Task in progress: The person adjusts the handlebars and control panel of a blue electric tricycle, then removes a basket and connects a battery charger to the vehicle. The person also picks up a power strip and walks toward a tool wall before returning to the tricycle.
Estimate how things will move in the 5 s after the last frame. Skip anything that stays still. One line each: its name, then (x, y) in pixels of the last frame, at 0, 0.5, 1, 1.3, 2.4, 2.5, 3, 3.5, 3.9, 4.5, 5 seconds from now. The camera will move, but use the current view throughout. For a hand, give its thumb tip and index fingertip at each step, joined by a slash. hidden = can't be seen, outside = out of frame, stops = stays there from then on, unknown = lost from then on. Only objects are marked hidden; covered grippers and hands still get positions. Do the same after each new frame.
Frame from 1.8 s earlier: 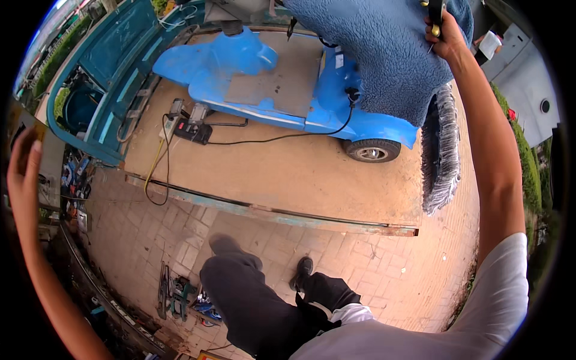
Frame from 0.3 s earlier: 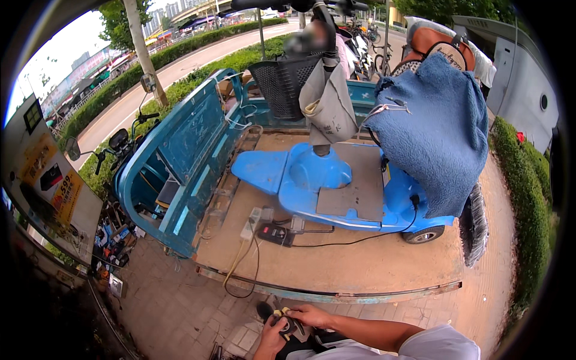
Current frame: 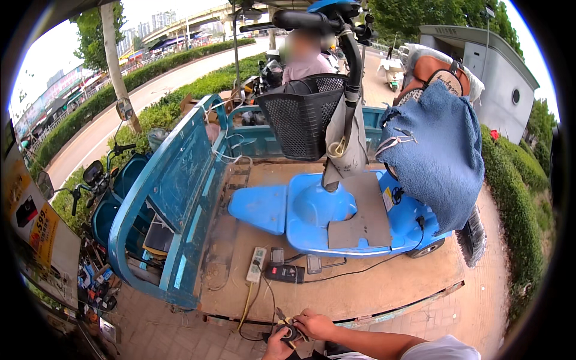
pliers and black tape roll: (290, 330) (232, 322) (226, 307) (218, 289) hidden hidden hidden (269, 314) (306, 313) (299, 306) (300, 306)
plain black battery charger: hidden hidden (336, 129) (336, 129) (314, 131) (315, 118) (474, 170) (392, 283) (356, 294) (363, 293) (363, 293)
tricycle handlebar with black mesh basket: (301, 117) (298, 113) (326, 128) (329, 127) (313, 133) stops
left hand: (286, 329)/(288, 323) (247, 323)/(242, 316) (240, 318)/(228, 313) (231, 303)/(219, 297) (228, 329)/(220, 327) (229, 324)/(221, 321) (240, 311)/(235, 303) (271, 324)/(262, 316) (302, 317)/(291, 313) (291, 308)/(281, 307) (271, 313)/(261, 313)
right hand: (296, 323)/(296, 318) (294, 103)/(302, 94) (369, 130)/(368, 125) (388, 124)/(386, 126) (309, 131)/(309, 114) (311, 116)/(314, 89) (482, 196)/(509, 189) (408, 285)/(405, 292) (371, 292)/(371, 297) (387, 289)/(391, 282) (336, 289)/(336, 283)

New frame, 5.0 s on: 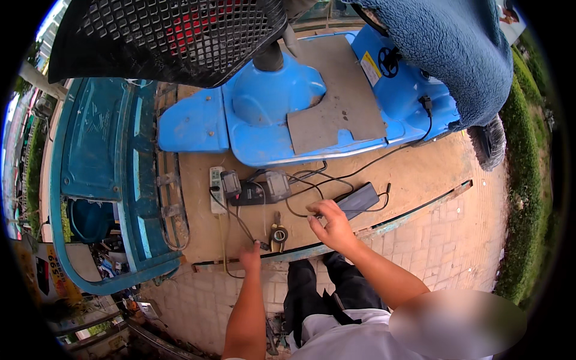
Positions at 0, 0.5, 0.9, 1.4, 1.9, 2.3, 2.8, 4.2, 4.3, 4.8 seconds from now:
left hand: (256, 242)/(247, 244) (237, 242)/(239, 243) (237, 268)/(236, 260) (269, 192)/(257, 178) (363, 233)/(360, 225) (407, 148)/(398, 139) (417, 112)/(415, 102) (412, 101)/(408, 99) stops
right hand: (312, 219)/(311, 209) (260, 235)/(256, 227) (243, 267)/(240, 257) (330, 204)/(315, 209) (477, 186)/(470, 184) (438, 147)/(434, 152) (422, 120)/(423, 117) (430, 140)/(429, 140) (428, 139)/(427, 137) (424, 113)/(426, 110)

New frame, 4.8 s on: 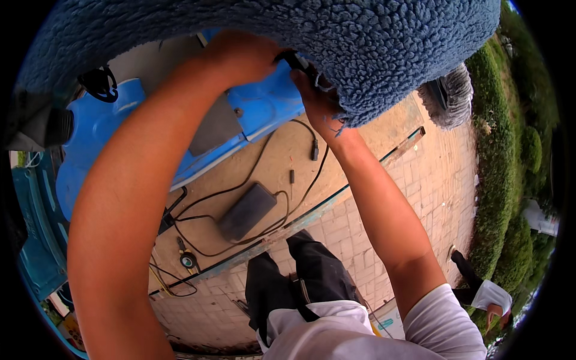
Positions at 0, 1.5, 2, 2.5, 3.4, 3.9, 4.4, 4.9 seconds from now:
left hand: (269, 61)/(273, 59) (214, 205)/(208, 192) (200, 239)/(198, 233) (178, 290)/(186, 277) (119, 225)/(115, 218) (125, 219)/(121, 211) (124, 214)/(127, 212) (129, 216)/(126, 211)
right hand: (296, 77)/(303, 69) (296, 241)/(297, 239) (218, 221)/(221, 218) (175, 272)/(178, 273) (184, 289)/(187, 292) (205, 283)/(207, 287) (203, 277)/(203, 281) (208, 275)/(209, 276)

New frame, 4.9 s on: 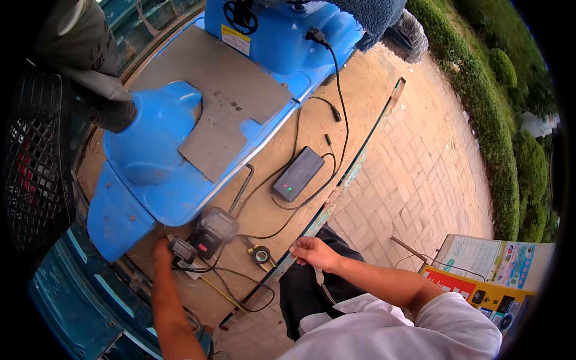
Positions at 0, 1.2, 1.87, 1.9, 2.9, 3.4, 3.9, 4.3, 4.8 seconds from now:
left hand: (175, 246)/(170, 241) (175, 244)/(169, 241) (175, 246)/(168, 243) (175, 246)/(169, 243) (170, 244)/(167, 245) (217, 299)/(207, 289) (308, 257)/(295, 252) (316, 253)/(296, 249) (312, 269)/(293, 266)
right hand: (291, 249)/(292, 253) (293, 215)/(295, 197) (291, 214)/(293, 195) (291, 214)/(293, 195) (287, 218)/(291, 196) (300, 145)/(303, 134) (295, 50)/(292, 40) (299, 54)/(303, 52) (297, 49)/(301, 43)

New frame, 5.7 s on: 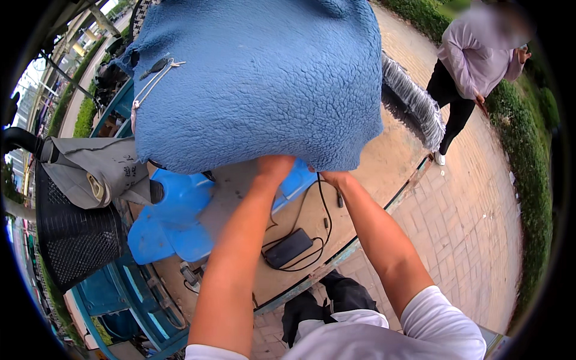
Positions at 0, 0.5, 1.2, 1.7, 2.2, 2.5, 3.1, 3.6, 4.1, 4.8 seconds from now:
left hand: (296, 141)/(291, 130) (303, 136)/(290, 115) (292, 142)/(286, 120) (288, 146)/(284, 124) (284, 150)/(281, 128) (279, 148)/(275, 128) (268, 154)/(267, 142) (275, 157)/(274, 146) (277, 310)/(267, 304) (282, 292)/(284, 288)
right hand: (312, 162)/(311, 152) (308, 155)/(308, 145) (290, 157)/(300, 140) (293, 157)/(302, 141) (317, 169)/(320, 163) (354, 218)/(355, 216) (330, 198)/(337, 187) (292, 153)/(290, 155) (356, 224)/(359, 221) (327, 222)/(332, 214)

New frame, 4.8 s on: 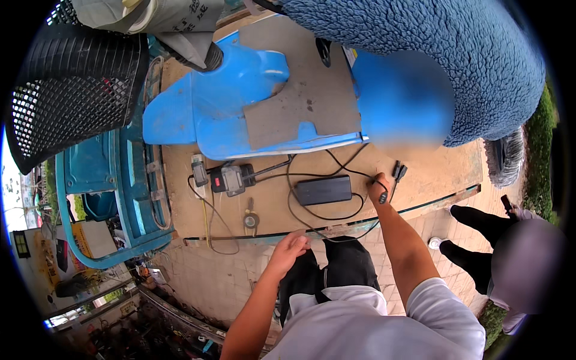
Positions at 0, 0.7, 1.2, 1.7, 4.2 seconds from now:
pliers and black tape roll: (250, 220) (250, 220) (243, 243) (202, 271) hidden
black charger with red label: (231, 177) (231, 177) (231, 177) (231, 177) (192, 214)
left hand: (298, 236)/(300, 231) (264, 222)/(248, 223) (240, 238)/(244, 244) (204, 265)/(211, 269) (137, 351)/(137, 346)
right hand: (369, 183)/(377, 178) (385, 231)/(384, 228) (289, 248)/(292, 242) (224, 282)/(220, 275) (211, 213)/(188, 201)

